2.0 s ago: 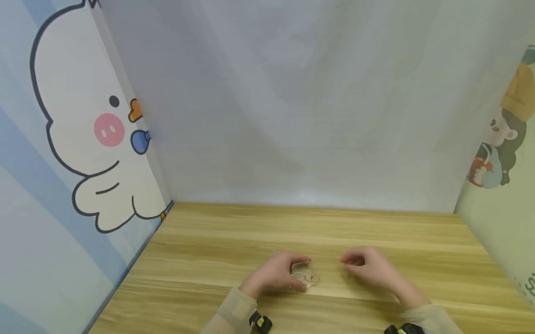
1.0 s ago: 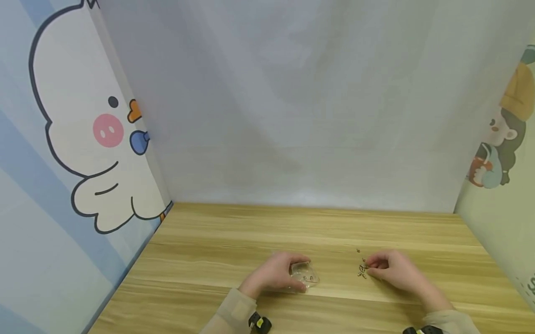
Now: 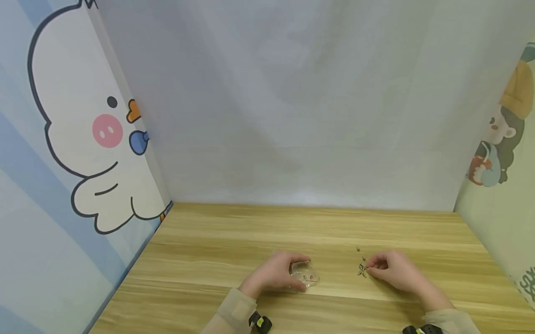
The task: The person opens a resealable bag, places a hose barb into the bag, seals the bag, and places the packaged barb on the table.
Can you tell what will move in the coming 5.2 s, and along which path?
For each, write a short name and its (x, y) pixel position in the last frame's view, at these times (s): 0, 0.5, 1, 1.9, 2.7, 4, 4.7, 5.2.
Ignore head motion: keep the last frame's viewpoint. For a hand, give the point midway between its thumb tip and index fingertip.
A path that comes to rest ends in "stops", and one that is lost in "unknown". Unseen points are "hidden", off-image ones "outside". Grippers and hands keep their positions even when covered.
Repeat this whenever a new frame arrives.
small dark metal piece: hidden (366, 268) (363, 266) (334, 269) (312, 272) (310, 271) hidden hidden
right hand: (357, 264) (357, 264) (354, 263) (327, 265) (307, 267) (304, 266) (312, 264) (326, 262)

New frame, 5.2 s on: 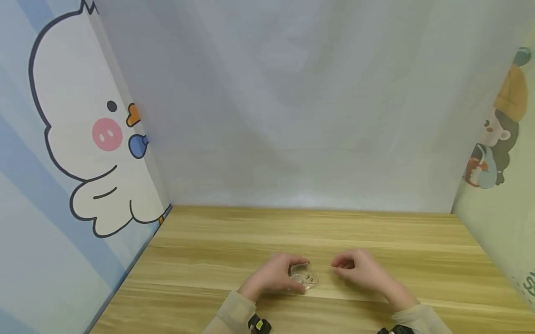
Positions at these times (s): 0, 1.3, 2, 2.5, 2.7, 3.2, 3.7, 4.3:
right hand: (325, 264) (354, 272) stops

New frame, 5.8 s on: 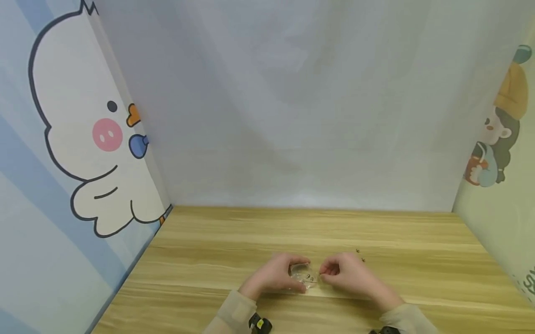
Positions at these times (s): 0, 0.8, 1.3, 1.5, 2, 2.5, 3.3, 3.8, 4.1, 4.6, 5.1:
small dark metal piece: (319, 276) (308, 276) (309, 276) (309, 276) (309, 277) (310, 276) hidden hidden hidden hidden hidden
right hand: (315, 271) (304, 271) (304, 271) (304, 272) (305, 271) (306, 272) (323, 258) (344, 248) (352, 248) (356, 252) (354, 253)

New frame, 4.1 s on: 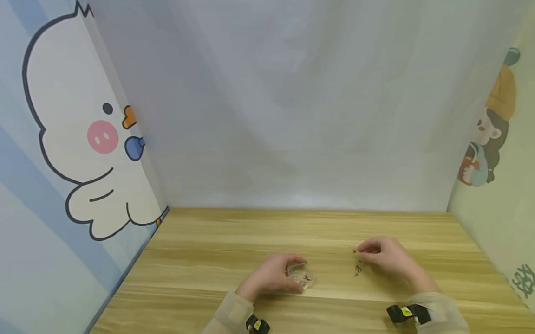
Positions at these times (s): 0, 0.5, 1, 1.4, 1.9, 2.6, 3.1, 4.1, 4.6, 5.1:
small dark metal piece: (359, 261) (359, 261) (359, 261) (359, 260) (358, 258) (358, 259) (359, 259) (350, 253) (336, 258) (323, 265)
right hand: (349, 249) (353, 252) (351, 253) (349, 254) (349, 254) (349, 254) (350, 255) (341, 249) (328, 255) (317, 261)

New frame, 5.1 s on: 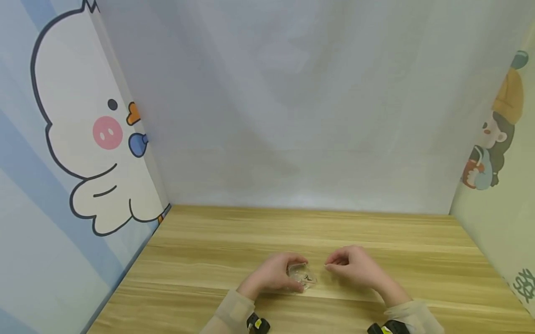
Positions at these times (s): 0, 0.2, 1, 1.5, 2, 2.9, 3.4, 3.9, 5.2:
small dark metal piece: (325, 265) (323, 266) (309, 275) (306, 274) (305, 273) (307, 273) (307, 275) hidden hidden
right hand: (318, 262) (317, 262) (304, 271) (301, 270) (301, 268) (303, 268) (303, 268) (309, 264) (332, 252)

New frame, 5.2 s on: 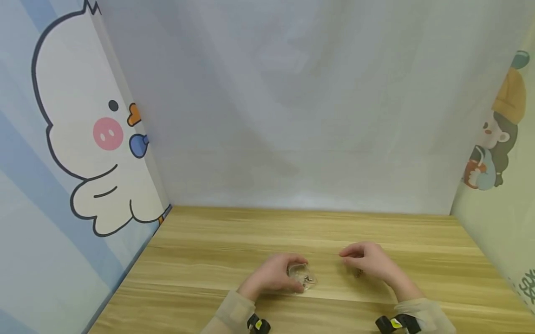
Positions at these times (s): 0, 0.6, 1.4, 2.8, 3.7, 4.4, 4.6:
right hand: (333, 253) (342, 252) (349, 253) (352, 258) stops

